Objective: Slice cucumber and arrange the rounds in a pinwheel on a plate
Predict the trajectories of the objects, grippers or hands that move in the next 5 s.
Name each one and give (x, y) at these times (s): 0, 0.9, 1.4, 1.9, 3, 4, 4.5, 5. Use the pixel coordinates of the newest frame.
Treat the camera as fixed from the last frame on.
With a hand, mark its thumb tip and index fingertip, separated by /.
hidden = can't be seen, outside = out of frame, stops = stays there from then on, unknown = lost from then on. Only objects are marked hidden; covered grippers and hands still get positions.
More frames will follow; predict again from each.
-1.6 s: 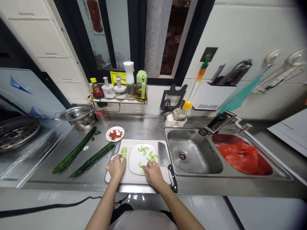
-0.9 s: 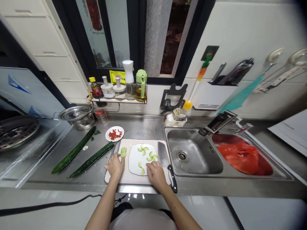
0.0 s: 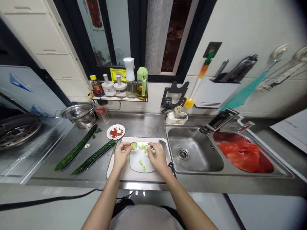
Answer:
thin cucumber slice: (134, 146) (143, 146) (142, 143) (142, 143) (139, 162) (140, 164) stops
left hand: (132, 146)/(130, 145) (142, 143)/(140, 139) (144, 143)/(139, 136) (143, 143)/(138, 136) (139, 161)/(137, 158) (139, 164)/(139, 164) stops
right hand: (149, 148)/(147, 145) (146, 145)/(143, 145) (146, 145)/(144, 146) (145, 146)/(144, 147) (143, 161)/(143, 161) (144, 162)/(143, 162) stops

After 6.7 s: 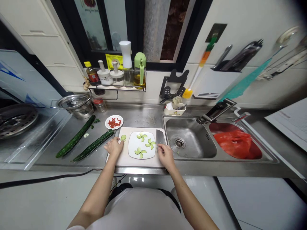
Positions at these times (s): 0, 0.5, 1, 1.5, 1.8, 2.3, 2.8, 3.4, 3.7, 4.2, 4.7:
thin cucumber slice: (123, 138) (123, 138) (123, 138) (123, 138) (123, 138) (123, 138) (128, 138) (135, 139) (135, 136) (136, 137) (136, 134)
left hand: (122, 140)/(119, 139) (136, 148)/(132, 146) (137, 150)/(134, 147) (122, 142)/(120, 141) stops
right hand: (159, 147)/(156, 145) (143, 149)/(137, 144) (144, 150)/(138, 144) (159, 143)/(156, 139) (159, 146)/(157, 142) (157, 148)/(155, 144) (156, 145)/(154, 142) (139, 136)/(137, 135) (138, 138)/(138, 139) (141, 137)/(138, 137) (140, 138)/(138, 137)

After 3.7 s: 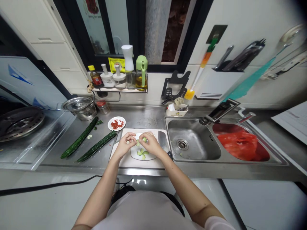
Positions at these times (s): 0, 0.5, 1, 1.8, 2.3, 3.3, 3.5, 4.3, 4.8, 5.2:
left hand: (137, 141)/(135, 135) (136, 134)/(139, 141) (139, 137)/(138, 140) (138, 139)/(136, 138) unknown
right hand: (140, 139)/(140, 141) (143, 138)/(140, 139) (142, 139)/(140, 138) (140, 139)/(139, 141) (138, 143)/(137, 145) stops

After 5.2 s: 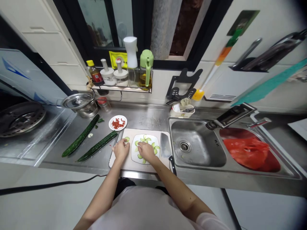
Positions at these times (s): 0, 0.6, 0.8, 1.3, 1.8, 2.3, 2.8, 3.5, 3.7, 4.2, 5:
thin cucumber slice: (127, 139) (127, 139) (127, 139) (127, 139) (128, 139) (133, 137) (135, 137) (134, 136) (134, 136) (134, 138) (136, 144)
left hand: (128, 143)/(127, 141) (126, 140)/(124, 139) (126, 140)/(123, 138) (126, 140)/(124, 138) (127, 138)/(126, 135) (132, 137)/(130, 132) (134, 136)/(132, 130) (135, 138)/(132, 128) (135, 139)/(131, 129) (134, 140)/(132, 133) (134, 146)/(134, 143)
right hand: (139, 146)/(138, 146) (148, 149)/(145, 148) (146, 152)/(144, 150) (136, 150)/(138, 149) (137, 148)/(138, 146) (136, 137)/(134, 136) (137, 139)/(136, 139) (138, 140)/(137, 142) (137, 140)/(138, 143) (137, 140)/(138, 141) (140, 145)/(139, 145)

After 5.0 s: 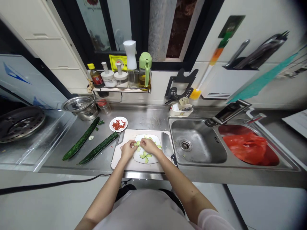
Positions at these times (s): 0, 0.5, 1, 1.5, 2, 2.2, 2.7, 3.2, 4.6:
left hand: (136, 146)/(136, 143) (136, 146)/(136, 145) (136, 146)/(136, 144) (136, 145)/(137, 145) (137, 145)/(138, 144) (137, 145)/(138, 145) (136, 143)/(137, 142) (116, 131)/(116, 131) (117, 124)/(117, 126)
right hand: (141, 144)/(141, 145) (141, 144)/(140, 145) (140, 144)/(140, 145) (141, 144)/(140, 145) (141, 144)/(140, 145) (141, 144)/(140, 145) (142, 143)/(141, 144) (161, 148)/(159, 147) (161, 147)/(159, 147)

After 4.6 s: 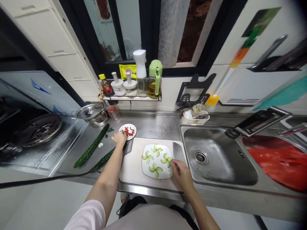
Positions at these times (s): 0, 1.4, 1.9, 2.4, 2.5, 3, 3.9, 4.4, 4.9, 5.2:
small red chili piece: hidden (154, 143) (153, 144) (155, 149) stops
left hand: (125, 132)/(125, 134) (152, 143)/(153, 144) (152, 144)/(152, 143) (154, 148)/(153, 148) (154, 148)/(153, 148) (155, 149)/(153, 148) (147, 144)/(146, 142) (122, 134)/(121, 133) (123, 136)/(124, 136) (123, 136)/(123, 136)
right hand: (172, 163)/(170, 162) (156, 144)/(154, 144) (158, 147)/(158, 148) (158, 149)/(158, 150) (157, 149)/(157, 150) (157, 149)/(157, 150) (162, 151)/(160, 152) (167, 159)/(165, 159) (165, 160)/(164, 161) (165, 161)/(164, 162)

